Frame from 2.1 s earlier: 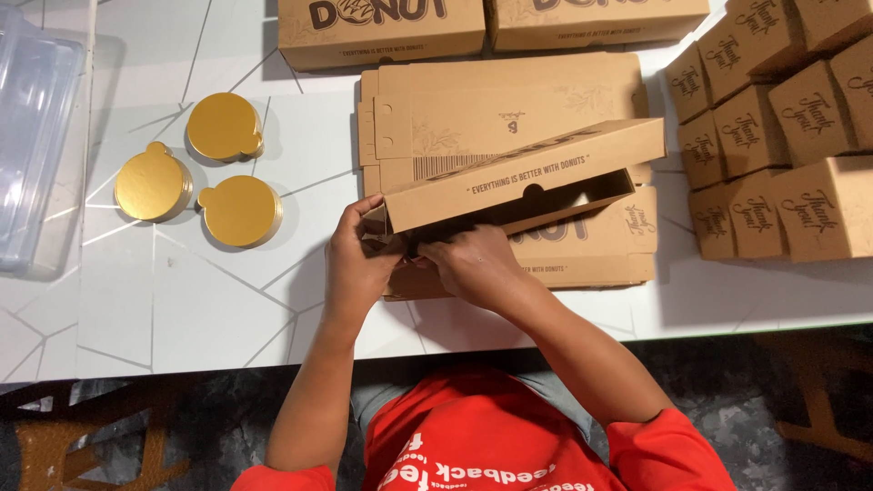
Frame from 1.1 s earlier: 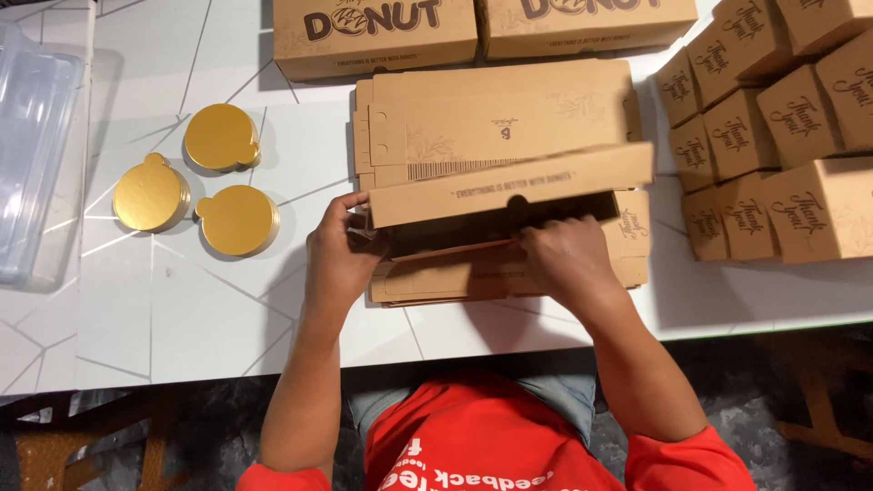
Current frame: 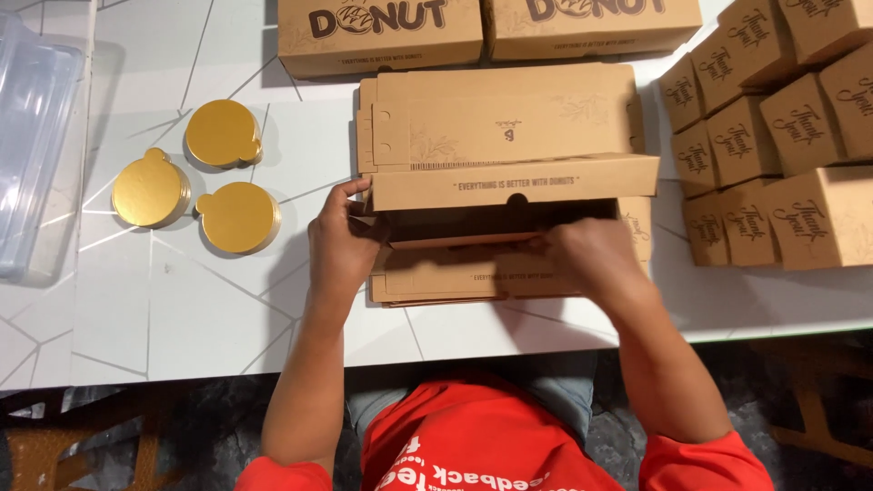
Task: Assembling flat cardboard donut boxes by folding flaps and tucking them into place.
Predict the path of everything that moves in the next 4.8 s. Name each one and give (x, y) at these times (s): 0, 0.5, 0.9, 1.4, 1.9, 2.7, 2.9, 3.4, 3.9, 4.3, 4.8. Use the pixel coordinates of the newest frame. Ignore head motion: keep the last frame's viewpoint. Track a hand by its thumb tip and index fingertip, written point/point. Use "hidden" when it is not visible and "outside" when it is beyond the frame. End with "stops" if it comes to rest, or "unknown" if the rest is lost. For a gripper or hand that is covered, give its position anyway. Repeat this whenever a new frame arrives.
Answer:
left hand: (385, 222)/(366, 184) (389, 216)/(369, 181) (393, 215)/(371, 181) (401, 215)/(379, 181) (398, 203)/(382, 165) (398, 193)/(427, 163) (401, 193)/(419, 176) (403, 194)/(416, 182) (395, 190)/(420, 172) (379, 214)/(405, 173) (382, 242)/(406, 177)
right hand: (549, 249)/(559, 250) (557, 244)/(561, 245) (525, 245)/(522, 247) (476, 237)/(471, 243) (481, 243)/(490, 248) (470, 244)/(468, 228) (464, 213)/(453, 186) (624, 178)/(621, 133) (643, 179)/(653, 125) (629, 190)/(638, 143) (618, 193)/(626, 158)

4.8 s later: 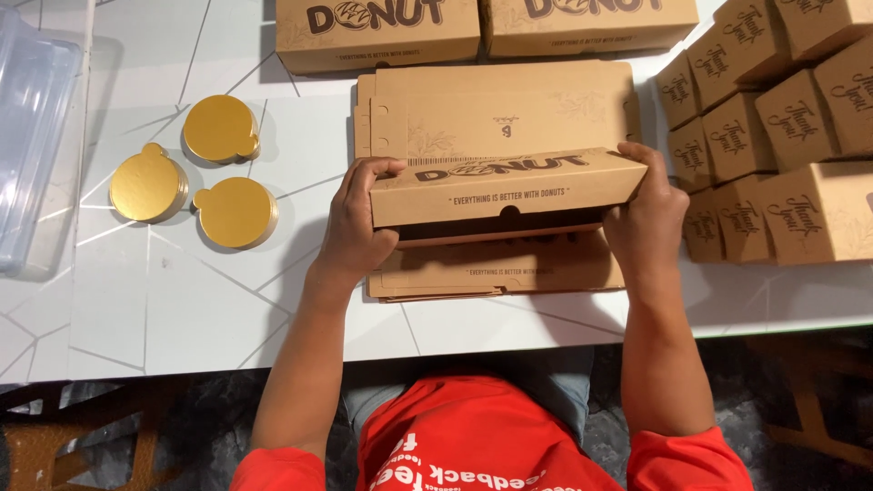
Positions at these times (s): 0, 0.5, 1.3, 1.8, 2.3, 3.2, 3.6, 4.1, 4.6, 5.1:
brown cardboard donut box: (506, 195) (506, 195) (516, 202) (528, 204) (536, 201) (545, 187) stops
left hand: (378, 235)/(401, 170) (371, 236)/(400, 174) (402, 231)/(394, 182) (442, 246)/(413, 186) (427, 241)/(405, 191) (397, 214)/(404, 204) (398, 212)/(406, 207) (403, 216)/(409, 211) stops
right hand: (614, 188)/(621, 153) (624, 201)/(672, 153) (525, 247)/(521, 245) (463, 266)/(496, 253) (436, 239)/(458, 265) (438, 216)/(431, 210) (440, 215)/(432, 210) (448, 217)/(438, 221) (435, 209)/(426, 222) (437, 215)/(425, 226)

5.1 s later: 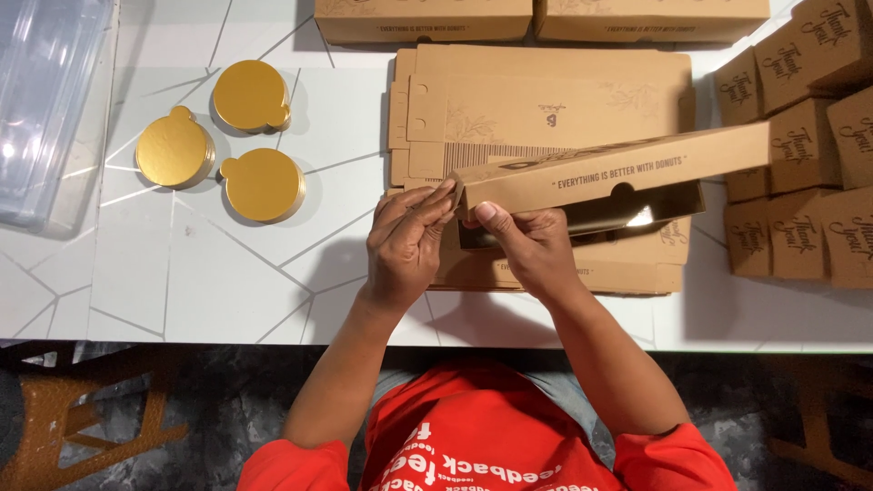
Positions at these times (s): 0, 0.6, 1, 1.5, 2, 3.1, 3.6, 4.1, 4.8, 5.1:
brown cardboard donut box: (606, 185) (606, 187) (603, 191) (603, 188) (605, 185) (588, 186) (573, 189) (555, 184) (557, 194) (558, 199)
left hand: (450, 208)/(454, 202) (453, 206)/(453, 199) (444, 204)/(443, 199) (444, 206)/(446, 205) (446, 207)/(449, 203) (441, 192)/(440, 198) (415, 187)/(433, 153) (396, 194)/(426, 148) (389, 187)/(434, 134) (419, 198)/(422, 127)
right hand: (479, 208)/(465, 218) (492, 210)/(480, 201) (474, 206)/(461, 189) (474, 211)/(464, 198) (470, 202)/(461, 184) (517, 176)/(514, 214) (518, 181)/(537, 214) (613, 187)/(611, 204) (716, 206)/(720, 222) (703, 160)/(690, 130)

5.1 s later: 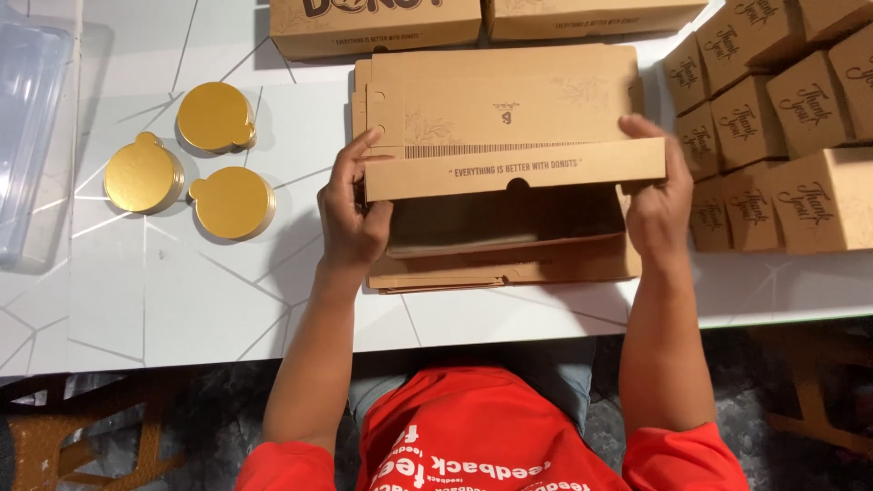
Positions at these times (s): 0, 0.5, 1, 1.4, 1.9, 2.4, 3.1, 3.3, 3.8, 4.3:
left hand: (379, 204)/(375, 134) (377, 200)/(388, 143) (387, 191)/(396, 159) (398, 192)/(399, 160) (384, 189)/(386, 157) (367, 237)/(397, 174) (408, 247)/(406, 175) (416, 231)/(408, 182) (419, 265)/(419, 181) (362, 223)/(400, 162)
right hand: (644, 144)/(633, 117) (622, 192)/(626, 163) (639, 209)/(640, 233) (640, 186)/(636, 130) (639, 190)/(626, 140) (636, 186)/(617, 145) (621, 197)/(618, 141) (599, 233)/(613, 152) (595, 245)/(606, 165) (638, 205)/(631, 142)

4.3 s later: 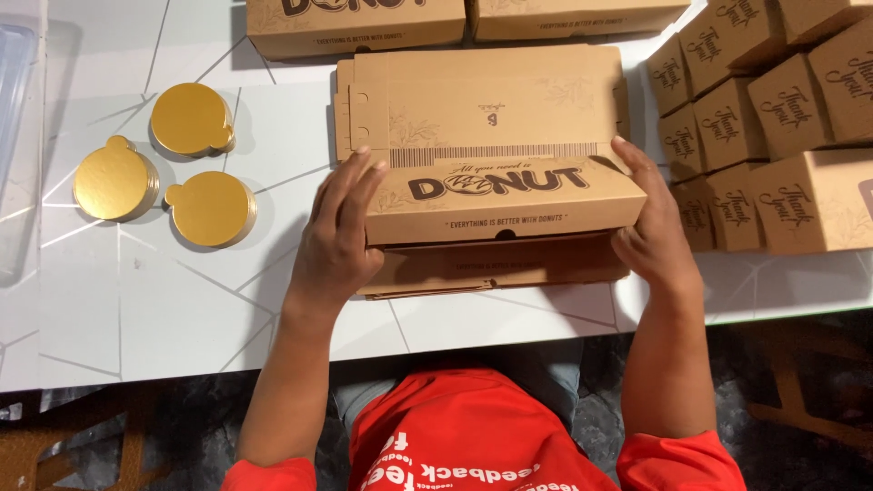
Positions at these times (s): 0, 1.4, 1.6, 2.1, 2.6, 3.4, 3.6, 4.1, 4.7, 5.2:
brown cardboard donut box: (502, 199) (494, 204) (493, 204) (496, 203) (496, 202) (496, 205) (495, 205) (499, 203) (489, 191) (489, 187)
left hand: (346, 228)/(384, 165) (411, 234)/(415, 197) (408, 232)/(411, 200) (419, 232)/(420, 205) (416, 240)/(420, 208) (434, 249)/(417, 204) (433, 251)/(417, 204) (355, 240)/(391, 180) (339, 212)/(361, 162) (346, 189)/(366, 176)
right hand: (625, 205)/(617, 143) (448, 220)/(448, 202) (446, 223)/(448, 205) (475, 229)/(480, 209) (575, 231)/(582, 197) (598, 229)/(599, 179) (595, 237)/(596, 179) (623, 223)/(618, 162) (616, 212)/(599, 154) (615, 203)/(601, 149)

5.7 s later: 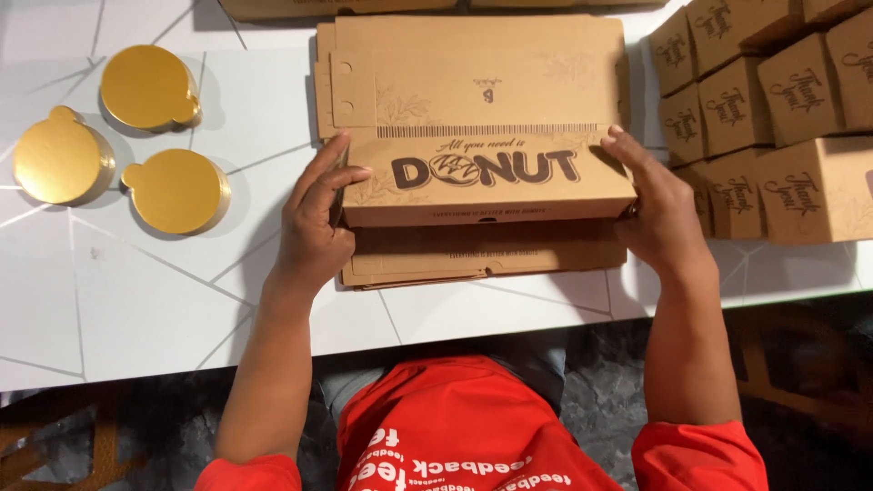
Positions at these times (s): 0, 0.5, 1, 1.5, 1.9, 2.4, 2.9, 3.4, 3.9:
left hand: (340, 203)/(369, 177) (354, 242)/(384, 193) (372, 227)/(382, 188) (376, 226)/(387, 191) (381, 220)/(384, 180) (394, 239)/(391, 178) (430, 234)/(439, 143) (407, 204)/(430, 144) (481, 246)/(494, 152)
right hand: (628, 199)/(605, 141) (634, 222)/(607, 153) (601, 223)/(597, 168) (594, 224)/(593, 173) (596, 221)/(597, 166) (606, 217)/(608, 157) (587, 229)/(588, 163) (554, 246)/(561, 165) (449, 321)/(431, 285)

